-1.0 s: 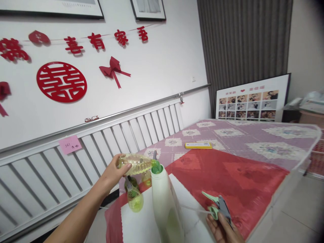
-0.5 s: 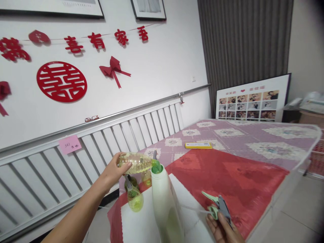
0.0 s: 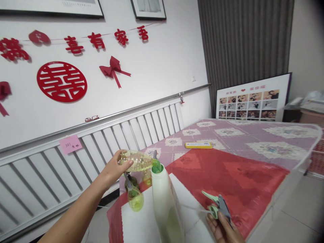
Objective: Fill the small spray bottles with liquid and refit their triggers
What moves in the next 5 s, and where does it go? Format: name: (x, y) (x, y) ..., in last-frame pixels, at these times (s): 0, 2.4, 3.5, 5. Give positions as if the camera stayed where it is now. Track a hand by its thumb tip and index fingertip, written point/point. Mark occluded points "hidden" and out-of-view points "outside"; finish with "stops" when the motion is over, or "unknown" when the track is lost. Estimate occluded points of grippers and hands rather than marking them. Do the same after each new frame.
ribbed translucent yellow spray bottle: (136, 161) (130, 218) outside outside
grey and mint spray trigger with tube: (219, 208) (226, 200) (126, 232) (142, 231)
left hand: (133, 158)/(128, 152) (118, 214)/(129, 212) outside outside
right hand: (217, 210)/(216, 209) (224, 203)/(223, 204) outside/(123, 227) outside/(135, 232)

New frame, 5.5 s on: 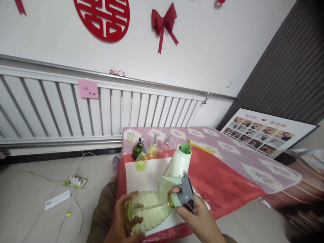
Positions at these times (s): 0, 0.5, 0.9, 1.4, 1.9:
grey and mint spray trigger with tube: (183, 192) (179, 188) (178, 188) (178, 182) (175, 180)
right hand: (175, 204)/(172, 192) (168, 198)/(169, 190) (168, 198)/(166, 189) (169, 190)/(167, 182) (169, 193)/(164, 182)

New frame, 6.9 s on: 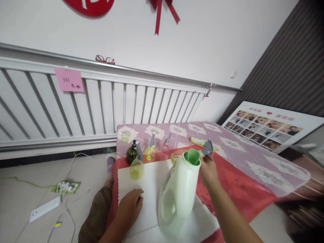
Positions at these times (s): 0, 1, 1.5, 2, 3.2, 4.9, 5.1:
ribbed translucent yellow spray bottle: (178, 159) (166, 161) (159, 162) (161, 165) stops
grey and mint spray trigger with tube: (207, 148) (178, 148) (165, 148) stops
large pale green detergent jug: (179, 196) (179, 196) (179, 196) (179, 196) (190, 197) (203, 200) (203, 200)
left hand: (139, 198)/(144, 193) (139, 196)/(142, 194) (139, 196)/(142, 194) (138, 196)/(142, 192) (138, 196)/(141, 191) (140, 198)/(143, 194) (148, 191)/(149, 188)

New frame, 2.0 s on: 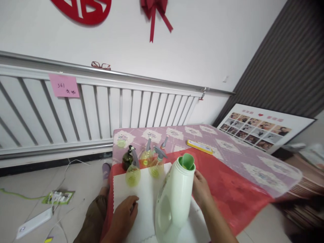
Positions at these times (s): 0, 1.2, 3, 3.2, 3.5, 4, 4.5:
large pale green detergent jug: (175, 201) (186, 203) (197, 205) stops
left hand: (134, 204)/(138, 200) (134, 205)/(137, 199) (136, 206)/(139, 201) (144, 198)/(144, 195) (152, 167)/(155, 189) (151, 181)/(150, 193) (142, 199)/(139, 209)

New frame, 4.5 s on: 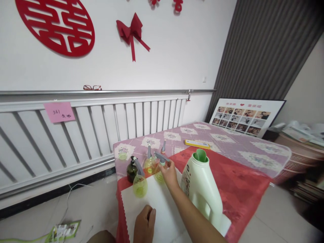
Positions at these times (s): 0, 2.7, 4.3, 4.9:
ribbed translucent yellow spray bottle: (160, 174) (156, 218) (158, 220) (151, 208)
grey and mint spray trigger with tube: (161, 159) (160, 199) (166, 179) (177, 152)
left hand: (152, 208)/(152, 219) (163, 224)/(158, 200) (157, 223)/(154, 201) (151, 220)/(140, 195)
right hand: (160, 163)/(165, 159) (158, 205)/(155, 194) (164, 183)/(159, 182) (169, 156)/(169, 151)

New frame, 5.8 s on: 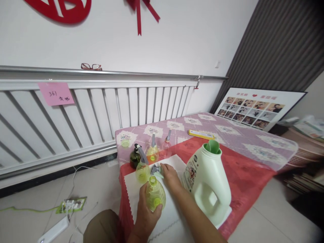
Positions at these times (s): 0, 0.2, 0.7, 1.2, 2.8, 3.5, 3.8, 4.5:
grey and mint spray trigger with tube: (159, 166) (154, 171) stops
large pale green detergent jug: (208, 184) (208, 184) (207, 186) (210, 187) (234, 207) (236, 203) (238, 202) (238, 200)
left hand: (156, 205)/(146, 184) (156, 204)/(147, 184) (160, 205)/(152, 185) (164, 208)/(153, 183) (161, 204)/(151, 182) stops

